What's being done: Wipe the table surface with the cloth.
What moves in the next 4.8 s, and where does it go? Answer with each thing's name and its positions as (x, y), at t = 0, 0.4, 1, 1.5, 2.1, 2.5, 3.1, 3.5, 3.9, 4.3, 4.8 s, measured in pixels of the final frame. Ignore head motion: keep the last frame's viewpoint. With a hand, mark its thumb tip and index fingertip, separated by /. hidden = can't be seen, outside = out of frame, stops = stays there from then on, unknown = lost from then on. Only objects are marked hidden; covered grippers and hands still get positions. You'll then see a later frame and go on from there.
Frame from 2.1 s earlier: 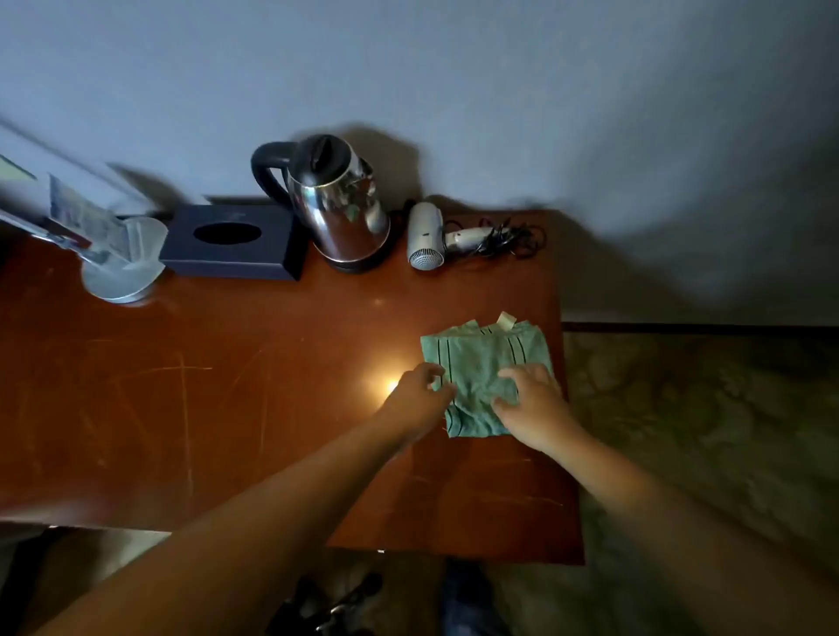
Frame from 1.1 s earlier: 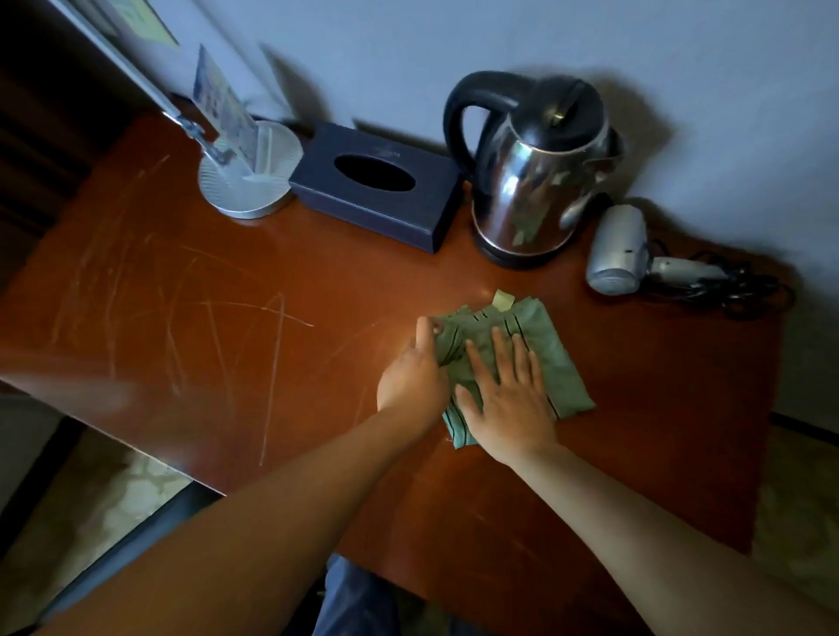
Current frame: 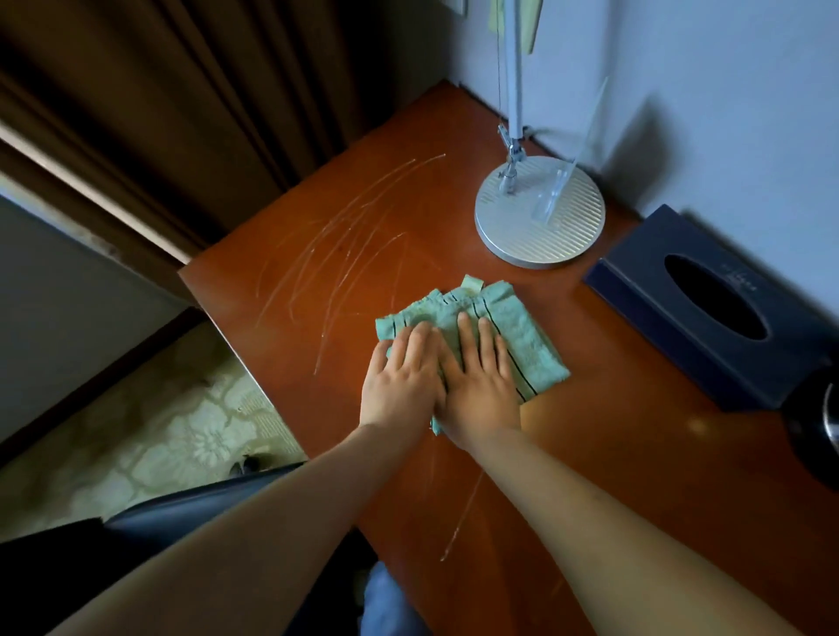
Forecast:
green striped cloth: (469, 349) (422, 252) (430, 116) (407, 220) (432, 115) (410, 159) (523, 319) (547, 288) (536, 273) (493, 228) (460, 179)
silver desk lamp with acrylic sign on its base: (539, 210) (539, 210) (539, 210) (539, 210) (539, 210) (539, 210) (539, 210) (540, 210) (540, 211) (489, 168) (449, 121)
left hand: (427, 380)/(423, 343) (388, 269)/(380, 228) (401, 131)/(396, 99) (383, 242)/(373, 201) (400, 137)/(395, 97) (384, 183)/(378, 146) (477, 299)/(477, 284) (506, 162)/(493, 149) (525, 99)/(515, 121) (462, 52)/(451, 81) (418, 9)/(414, 37)
right hand: (431, 378)/(445, 327) (389, 277)/(398, 235) (406, 131)/(410, 101) (383, 242)/(391, 211) (404, 127)/(411, 100) (387, 180)/(392, 150) (493, 331)/(499, 310) (557, 280)/(583, 257) (545, 262)/(571, 242) (498, 214)/(515, 190) (460, 164)/(469, 140)

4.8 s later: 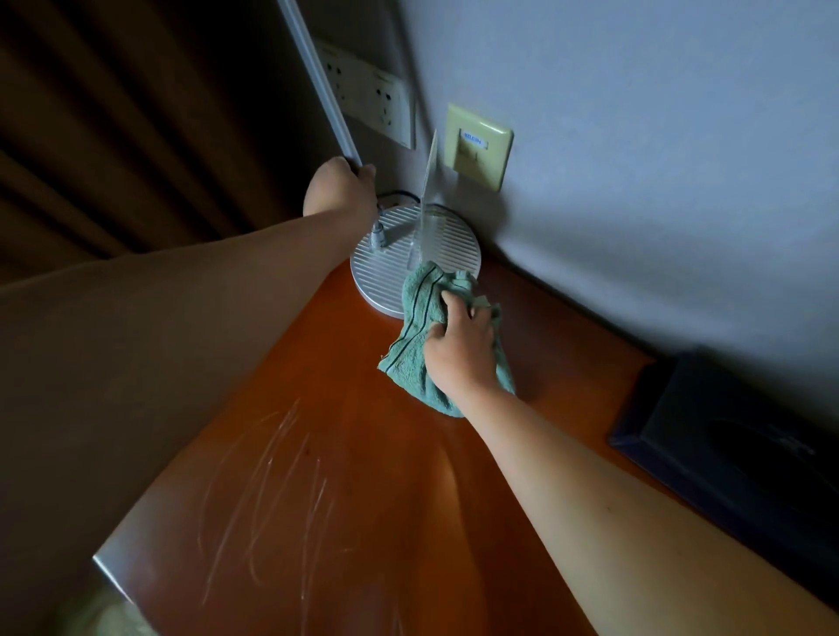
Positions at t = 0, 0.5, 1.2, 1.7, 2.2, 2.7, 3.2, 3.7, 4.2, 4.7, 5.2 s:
green striped cloth: (443, 338) (505, 432) (534, 319) (548, 467) outside (707, 529) (584, 430) (797, 545) outside outside outside
dark blue tissue box: (741, 466) (741, 466) (741, 466) (741, 466) (720, 441) (641, 370) (583, 325) (567, 338) (545, 339) stops
left hand: (366, 162)/(363, 185) (442, 382)/(442, 378) (507, 335)/(509, 286) (532, 474)/(528, 424) (749, 542)/(795, 492) (676, 437)/(704, 399) (613, 388)/(643, 345) (595, 405)/(626, 371) outside/(834, 482) outside outside
right hand: (442, 324)/(445, 290) (460, 461)/(454, 415) (500, 350)/(514, 294) (512, 506)/(523, 443) outside (664, 530)/(675, 481) (578, 418)/(578, 382) (750, 538)/(775, 496) outside outside outside

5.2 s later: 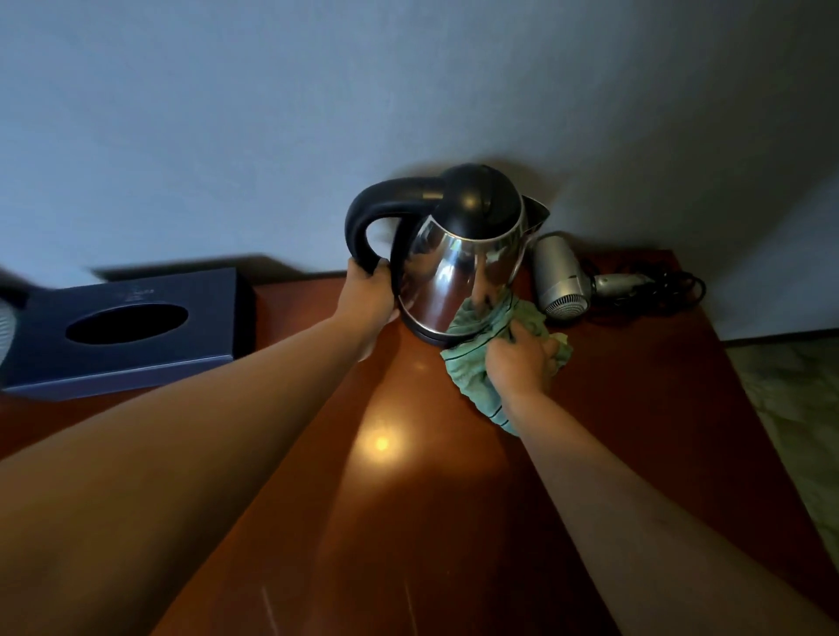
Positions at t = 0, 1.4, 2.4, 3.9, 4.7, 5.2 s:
green striped cloth: (503, 359) (447, 398) (525, 383) (625, 311) (678, 311) (651, 396)
steel electric kettle: (455, 254) (272, 271) stops
silver hair dryer with black cord: (587, 281) (587, 281) (587, 281) (537, 262) (515, 256) (519, 266)
left hand: (380, 263)/(383, 259) (431, 408)/(427, 382) (517, 403)/(495, 371) (596, 267)/(602, 220) (570, 273)/(582, 233) (566, 283)/(591, 238)
right hand: (503, 348)/(503, 321) (420, 441)/(428, 391) (521, 410)/(499, 367) (595, 304)/(609, 285) (654, 315)/(659, 287) (637, 423)/(628, 383)

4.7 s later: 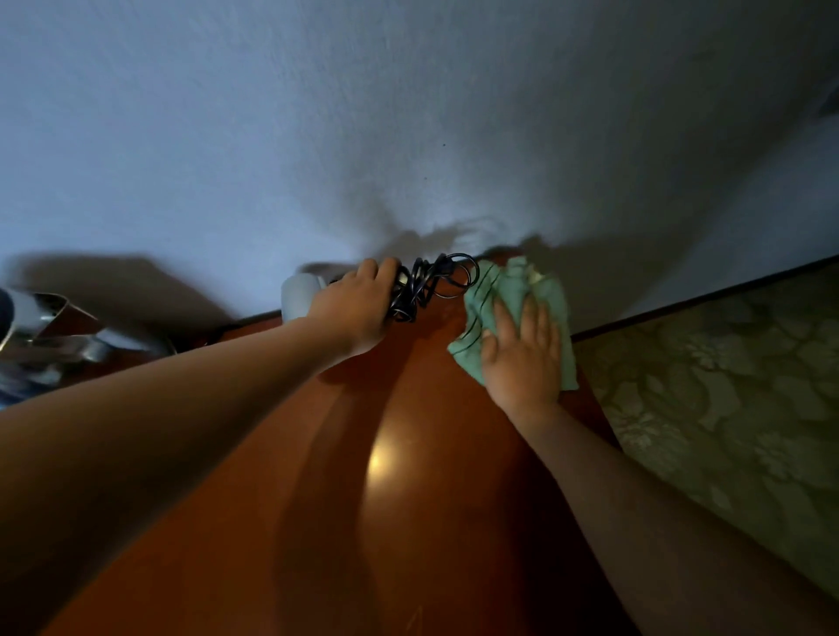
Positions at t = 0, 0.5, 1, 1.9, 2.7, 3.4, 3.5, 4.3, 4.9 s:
green striped cloth: (515, 325) (489, 426) (477, 414) (552, 527) (551, 523) outside (579, 633) (376, 535) outside
silver hair dryer with black cord: (336, 299) (352, 305) stops
left hand: (386, 310)/(393, 266) (394, 318)/(413, 266) (404, 330)/(411, 259) (532, 568)/(500, 533) (525, 583)/(491, 548) outside outside/(500, 635) (349, 561)/(302, 537) outside
right hand: (489, 335)/(498, 302) (474, 459)/(467, 414) (445, 435)/(450, 390) (548, 593)/(515, 515) (553, 609)/(511, 489) outside/(580, 619) outside/(529, 600) (369, 604)/(337, 515) outside

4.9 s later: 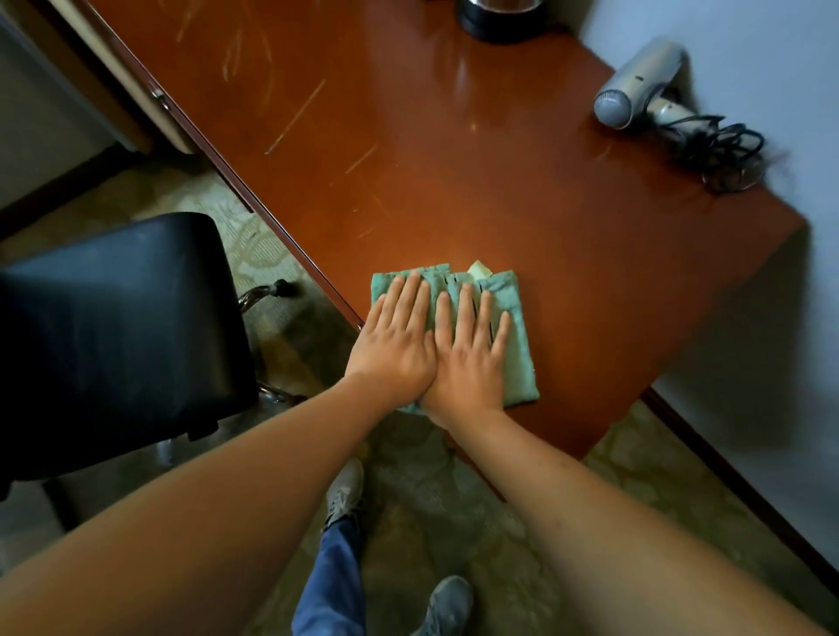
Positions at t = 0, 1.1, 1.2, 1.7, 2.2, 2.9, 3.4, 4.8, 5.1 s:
green striped cloth: (454, 336) (414, 83) (410, 94) (393, 266) (341, 200) (292, 84) (307, 179) outside (233, 7)
left hand: (431, 323)/(421, 278) (395, 73)/(387, 48) (391, 87)/(381, 60) (368, 266)/(347, 231) (314, 195)/(293, 160) (265, 79)/(249, 50) (281, 172)/(255, 143) outside outside
right hand: (400, 376)/(451, 293) (372, 101)/(409, 55) (373, 108)/(405, 67) (362, 306)/(379, 236) (321, 212)/(321, 159) (273, 91)/(273, 50) (292, 193)/(286, 146) outside (213, 8)/outside

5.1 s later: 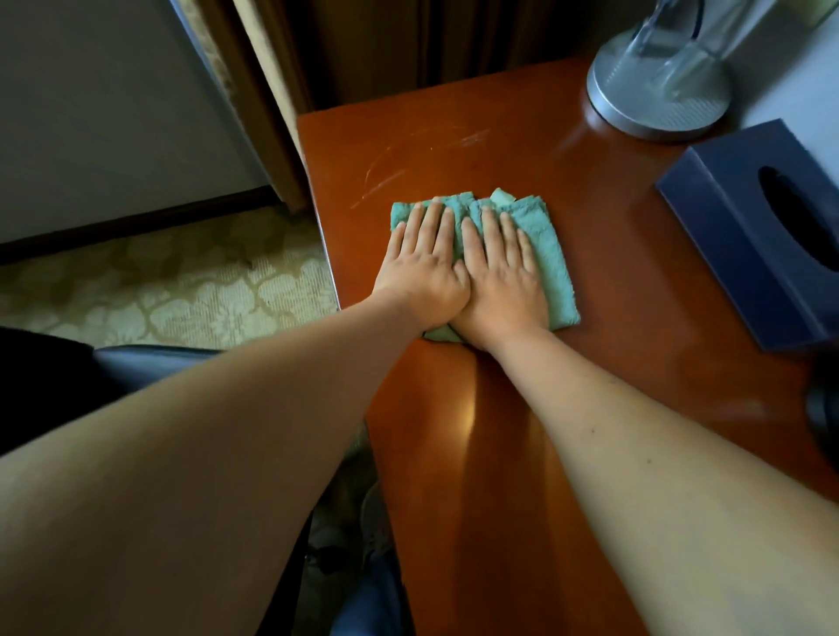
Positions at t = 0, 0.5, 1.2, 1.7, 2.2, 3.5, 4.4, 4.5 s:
green striped cloth: (482, 265) (448, 412) (387, 160) (379, 156) (445, 339) (485, 109) (456, 411) (488, 502)
left hand: (458, 254)/(443, 207) (417, 407)/(403, 341) (361, 150)/(354, 114) (352, 151)/(336, 110) (419, 328)/(404, 270) (456, 92)/(446, 65) (423, 409)/(400, 347) (453, 503)/(430, 433)
right hand: (458, 265)/(474, 217) (413, 424)/(435, 351) (357, 156)/(374, 113) (348, 156)/(362, 117) (420, 342)/(437, 288) (450, 117)/(468, 70) (418, 428)/(436, 361) (446, 524)/(471, 449)

